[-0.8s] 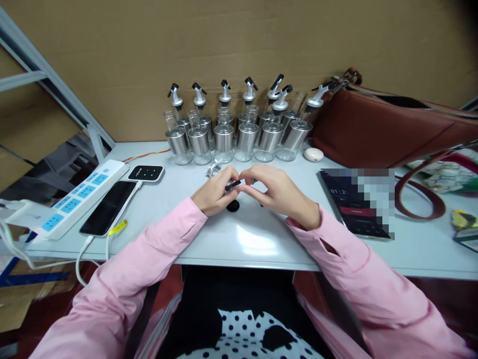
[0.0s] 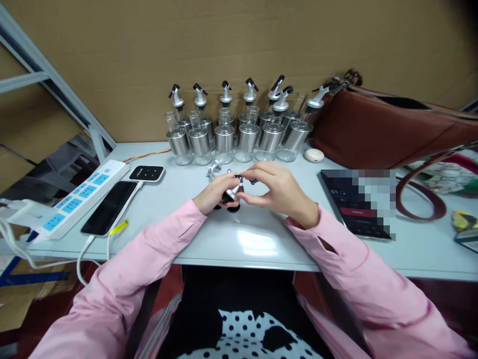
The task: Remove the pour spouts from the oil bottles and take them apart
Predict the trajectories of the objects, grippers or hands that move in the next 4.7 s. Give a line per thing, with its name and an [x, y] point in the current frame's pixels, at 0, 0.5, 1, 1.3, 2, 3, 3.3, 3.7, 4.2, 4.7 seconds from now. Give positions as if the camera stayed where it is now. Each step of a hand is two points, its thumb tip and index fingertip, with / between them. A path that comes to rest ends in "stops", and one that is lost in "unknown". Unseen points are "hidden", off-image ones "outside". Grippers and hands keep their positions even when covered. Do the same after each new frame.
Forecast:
silver spout body: [233, 191] [233, 192] [233, 191] [233, 191] [232, 192] [212, 164] [207, 162] stops
black spout lever: [240, 183] [240, 184] [242, 184] [242, 184] [242, 185] [258, 163] [262, 175] [264, 179] [260, 176] [258, 175]
black spout stopper: [226, 198] [226, 200] [227, 199] [226, 199] [225, 200] [212, 175] [207, 172] stops
left hand: [244, 181]/[240, 187] [243, 180]/[237, 200] [245, 174]/[239, 198] [246, 175]/[239, 198] [248, 175]/[237, 201] [212, 146]/[221, 169] [203, 146]/[215, 163] stops
right hand: [238, 193]/[239, 179] [238, 192]/[238, 182] [238, 192]/[239, 183] [239, 191]/[238, 184] [240, 191]/[240, 188] [260, 165]/[256, 166] [269, 173]/[265, 174] [274, 177]/[264, 177] [266, 177]/[260, 174] [261, 179]/[255, 177]

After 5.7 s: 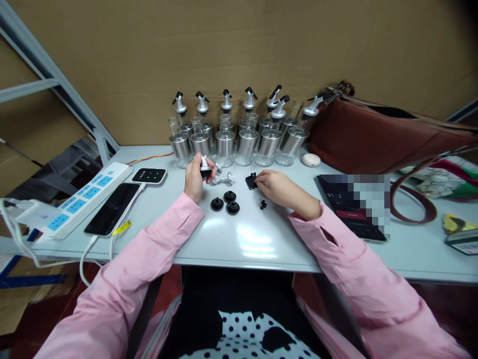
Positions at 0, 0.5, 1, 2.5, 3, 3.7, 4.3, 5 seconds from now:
silver spout body: [205, 166] [205, 166] [206, 165] [239, 185] [244, 184] [248, 186] [247, 181] [244, 185]
black spout stopper: [205, 174] [206, 174] [206, 174] [254, 186] [254, 185] [256, 189] [256, 184] [253, 188]
left hand: [201, 149]/[213, 167] [202, 150]/[213, 167] [202, 150]/[214, 167] [241, 186]/[239, 185] [241, 185]/[235, 187] [242, 184]/[233, 190] [241, 180]/[232, 188] [235, 188]/[232, 196]
right hand: [258, 182]/[254, 187] [260, 183]/[256, 188] [261, 182]/[254, 184] [234, 191]/[241, 184] [241, 187]/[239, 183] [243, 186]/[243, 185] [242, 183]/[243, 181] [240, 187]/[238, 185]

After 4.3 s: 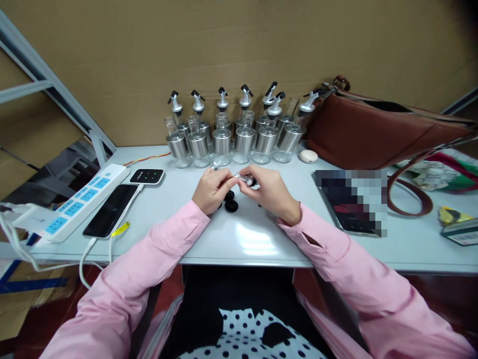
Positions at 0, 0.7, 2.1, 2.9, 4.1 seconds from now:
silver spout body: [244, 179] [241, 183] [240, 194] [243, 191] [238, 181]
black spout stopper: [253, 182] [250, 186] hidden hidden [244, 173]
left hand: [238, 178]/[230, 187] [233, 187]/[230, 195] [235, 200]/[236, 208] [239, 193]/[241, 207] [238, 186]/[239, 198]
right hand: [239, 181]/[240, 179] [238, 186]/[236, 184] [243, 189]/[224, 188] [245, 186]/[234, 189] [234, 187]/[234, 187]

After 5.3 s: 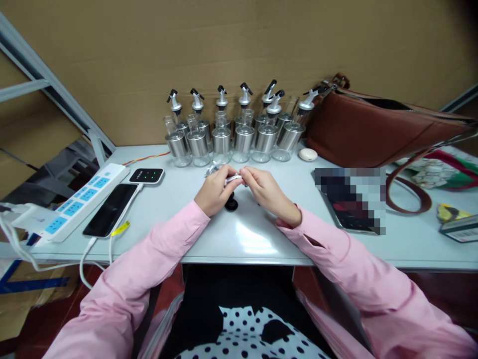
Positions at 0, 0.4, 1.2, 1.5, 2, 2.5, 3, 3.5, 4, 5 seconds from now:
small black spout cap: hidden hidden [237, 183] [239, 182] [240, 182] [259, 194] [259, 202] stops
left hand: [241, 179]/[237, 180] [241, 181]/[238, 180] [236, 185]/[238, 182] [240, 185]/[236, 185] [237, 184]/[235, 186] [236, 184]/[236, 185] [237, 185]/[237, 185] [236, 184]/[238, 184] [227, 169]/[227, 164] [242, 193]/[239, 176]
right hand: [240, 170]/[244, 186] [240, 172]/[242, 187] [239, 186]/[237, 187] [243, 183]/[240, 186] [240, 182]/[241, 191] [258, 190]/[262, 198] [257, 206]/[258, 205] [253, 198]/[259, 201] [240, 177]/[234, 174] [235, 184]/[241, 180]

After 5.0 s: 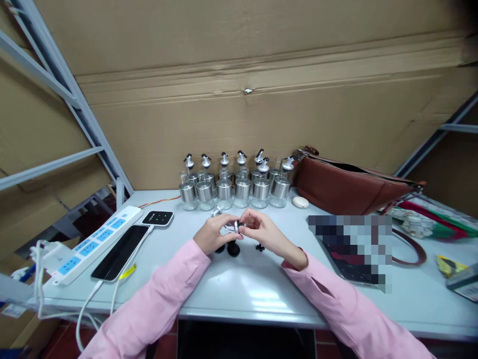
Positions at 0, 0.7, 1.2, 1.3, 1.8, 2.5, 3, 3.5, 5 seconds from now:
silver spout body: [232, 227] [225, 227] [232, 226] [233, 229] [234, 223] [228, 220] [205, 199] [218, 209] [224, 213]
black spout stopper: [240, 225] [232, 227] [240, 226] [240, 227] [241, 222] [236, 220] [249, 207] [241, 215] [239, 242]
left hand: [243, 238]/[241, 221] [231, 236]/[232, 226] [242, 235]/[241, 221] [242, 236]/[241, 222] [242, 233]/[241, 218] [238, 229]/[236, 219] [208, 204]/[206, 196] [224, 212]/[222, 204] [226, 222]/[227, 216]
right hand: [237, 229]/[242, 225] [235, 233]/[232, 235] [239, 219]/[241, 223] [238, 220]/[240, 226] [240, 221]/[239, 218] [242, 228]/[236, 225] [254, 213]/[249, 209] [247, 217]/[239, 213] [237, 248]/[232, 239]

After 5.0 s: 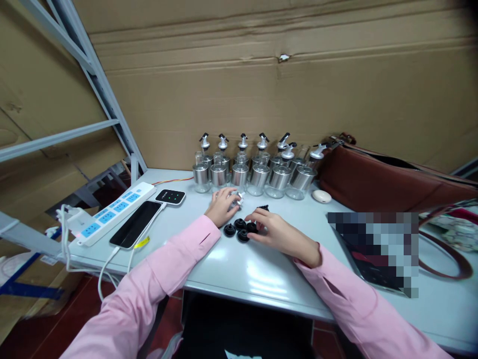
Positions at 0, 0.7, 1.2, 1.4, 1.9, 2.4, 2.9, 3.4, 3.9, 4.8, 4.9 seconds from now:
glass oil bottle with steel sleeve: [283, 177] [283, 177] [283, 177] [283, 177] [281, 177] [286, 186] [276, 193] [270, 200] [271, 200] [277, 180] [277, 180]
silver and black pour spout: [288, 152] [288, 152] [288, 152] [288, 152] [295, 148] [305, 148] [290, 153] [286, 153] [333, 132] [296, 158] [294, 157]
left hand: [238, 207]/[240, 201] [244, 206]/[242, 191] [244, 195]/[241, 181] [251, 181]/[250, 166] [264, 168]/[264, 154] [304, 162]/[298, 155] [297, 161]/[296, 155] [289, 161]/[286, 158] [286, 162]/[282, 166] [222, 158]/[213, 144] [223, 163]/[214, 149]
right hand: [249, 234]/[245, 224] [249, 233]/[245, 225] [287, 160]/[298, 152] [279, 152]/[289, 147] [283, 138]/[286, 153] [295, 121]/[308, 148] [279, 133]/[291, 154] [280, 131]/[285, 154] [302, 118]/[292, 144] [284, 167]/[287, 168] [284, 166]/[285, 167]

